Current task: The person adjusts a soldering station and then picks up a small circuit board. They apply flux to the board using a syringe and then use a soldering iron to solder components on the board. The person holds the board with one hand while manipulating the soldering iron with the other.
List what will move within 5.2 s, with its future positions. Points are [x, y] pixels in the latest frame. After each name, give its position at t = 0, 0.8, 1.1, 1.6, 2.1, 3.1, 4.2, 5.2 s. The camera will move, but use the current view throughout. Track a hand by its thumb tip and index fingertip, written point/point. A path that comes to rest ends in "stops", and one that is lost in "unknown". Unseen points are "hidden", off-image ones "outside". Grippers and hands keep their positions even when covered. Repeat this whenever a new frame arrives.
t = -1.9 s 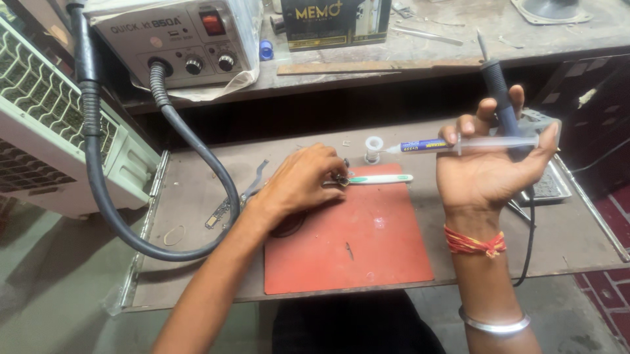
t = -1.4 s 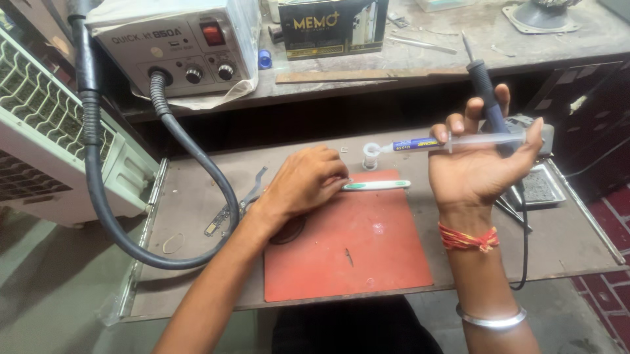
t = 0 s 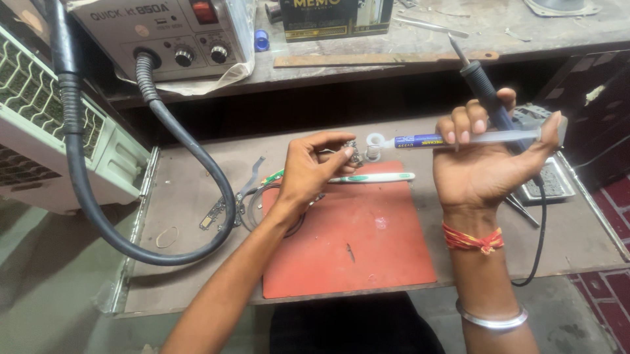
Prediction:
left hand: [349, 151]/[353, 136] [353, 155]/[351, 150] [354, 158]/[354, 148] [357, 160]/[359, 146] [358, 160]/[360, 145] [362, 161]/[363, 147] stops
right hand: [562, 124]/[499, 112] [560, 126]/[497, 115] [556, 125]/[494, 115] [549, 126]/[491, 117] [548, 127]/[491, 116] stops

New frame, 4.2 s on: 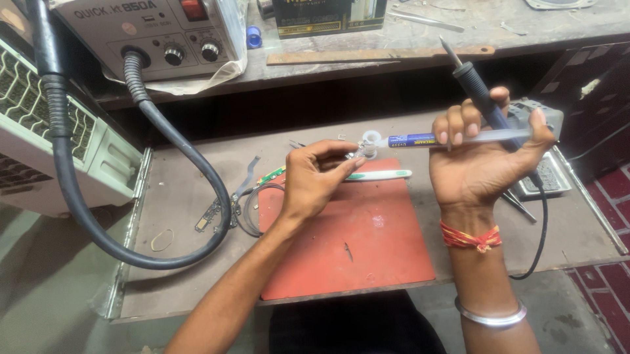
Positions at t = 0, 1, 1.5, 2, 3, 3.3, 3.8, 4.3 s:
blue soldering iron: [489, 110] [489, 110] [490, 110] [500, 107] [494, 111] [506, 114] [507, 109] [498, 109]
flux syringe with blue label: [445, 140] [444, 140] [445, 140] [453, 135] [449, 139] [441, 148] [367, 143] [388, 153]
small circuit board: [358, 152] [358, 152] [359, 152] [368, 175] [373, 208] stops
left hand: [360, 161]/[359, 146] [359, 160]/[358, 146] [359, 161]/[358, 147] [367, 179]/[366, 169] [410, 164]/[408, 141] [400, 160]/[405, 141] [336, 156]/[342, 140] [359, 161]/[362, 150]
right hand: [548, 119]/[491, 113] [544, 120]/[491, 113] [549, 121]/[493, 113] [563, 123]/[503, 109] [563, 117]/[499, 109] [569, 121]/[513, 98] [565, 114]/[513, 90] [553, 112]/[503, 91]

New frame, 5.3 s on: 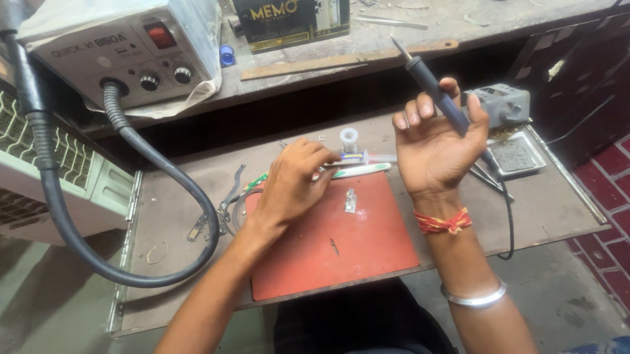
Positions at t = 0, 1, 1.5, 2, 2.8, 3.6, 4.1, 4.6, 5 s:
blue soldering iron: [445, 102] [437, 101] [436, 99] [433, 100] [431, 117] [437, 144] [420, 158] [405, 176] [403, 175]
small circuit board: [350, 201] [347, 200] [359, 174] [351, 159] [335, 146] [331, 144] stops
left hand: [336, 169]/[336, 160] [345, 211]/[348, 179] [354, 189]/[350, 148] [350, 176]/[348, 140] [337, 163]/[328, 129] [334, 163]/[324, 127] stops
right hand: [478, 96]/[446, 87] [467, 95]/[439, 87] [451, 97]/[437, 84] [450, 96]/[434, 84] [434, 103]/[422, 95] [445, 124]/[428, 143] [406, 141]/[407, 146] [381, 157]/[388, 157] [376, 157]/[384, 160]

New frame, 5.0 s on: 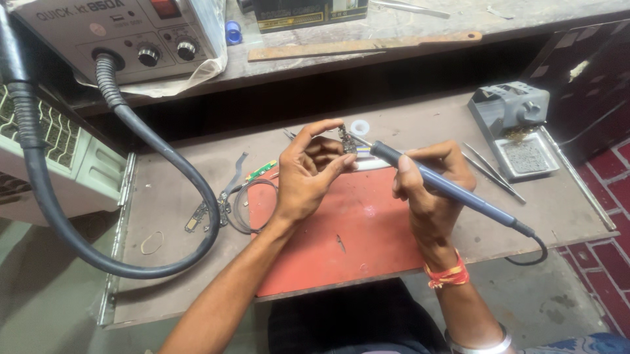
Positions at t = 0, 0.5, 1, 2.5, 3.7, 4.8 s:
blue soldering iron: [433, 179] [439, 164] [440, 161] [428, 176] [422, 179] [421, 177]
left hand: [350, 159]/[340, 123] [347, 156]/[337, 119] [344, 153]/[330, 116] [345, 160]/[329, 124] [342, 159]/[328, 127] [345, 162]/[333, 128]
right hand: [405, 158]/[412, 161] [408, 143]/[417, 145] [410, 139]/[418, 142] [400, 155]/[408, 156] [394, 157]/[402, 156] [393, 154]/[401, 157]

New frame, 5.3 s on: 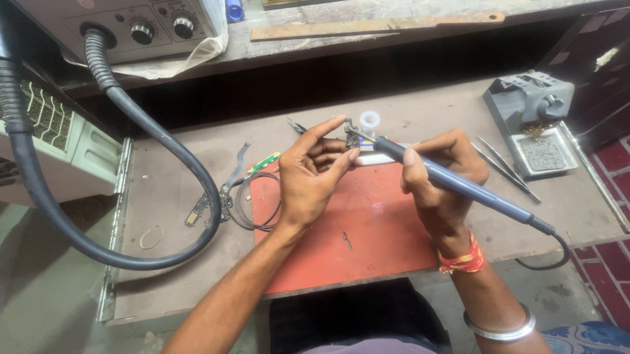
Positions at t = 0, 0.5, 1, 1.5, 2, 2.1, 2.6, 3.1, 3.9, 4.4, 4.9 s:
blue soldering iron: [440, 175] [449, 175] [445, 174] [444, 175] [444, 176] [444, 176] [451, 174] [454, 161] [462, 163] [460, 167] [458, 169]
left hand: [354, 155]/[344, 117] [352, 156]/[344, 117] [353, 156]/[339, 132] [353, 155]/[337, 136] [352, 156]/[334, 139] [352, 156]/[334, 138] [349, 153]/[340, 143] [341, 148]/[336, 136] [335, 147]/[333, 144] [340, 148]/[337, 144] [345, 152]/[340, 146]
right hand: [409, 150]/[419, 153] [417, 148]/[425, 156] [415, 146]/[423, 154] [415, 148]/[422, 157] [414, 149]/[422, 156] [414, 149]/[423, 157] [421, 148]/[428, 156] [419, 148]/[424, 139] [427, 144]/[439, 150] [422, 149]/[436, 152] [419, 150]/[435, 153]

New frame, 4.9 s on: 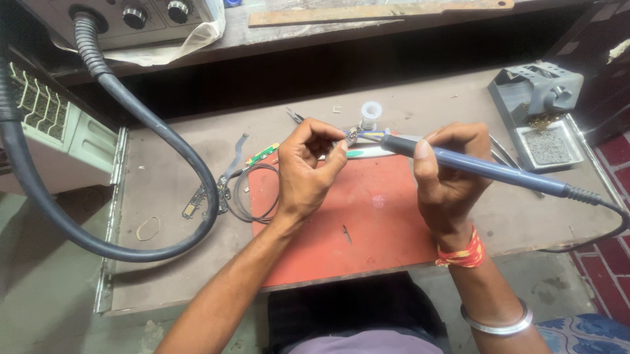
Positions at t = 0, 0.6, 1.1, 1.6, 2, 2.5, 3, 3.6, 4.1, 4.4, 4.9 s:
small circuit board: [351, 137] [352, 138] [353, 137] [354, 137] [353, 136] [353, 134] [352, 129] [348, 124] [349, 127] stops
left hand: [346, 144]/[342, 138] [348, 146]/[343, 140] [347, 145]/[343, 140] [348, 146]/[343, 140] [347, 146]/[342, 139] [347, 144]/[342, 134] [343, 140]/[343, 130] [341, 139]/[343, 126] stops
right hand: [423, 143]/[439, 147] [420, 143]/[437, 146] [420, 143]/[437, 146] [419, 144]/[437, 145] [429, 144]/[445, 146] [433, 148]/[451, 149] [439, 142]/[454, 147] [443, 137]/[457, 139] [443, 137]/[458, 139] [443, 136]/[458, 137] [443, 135]/[457, 142]

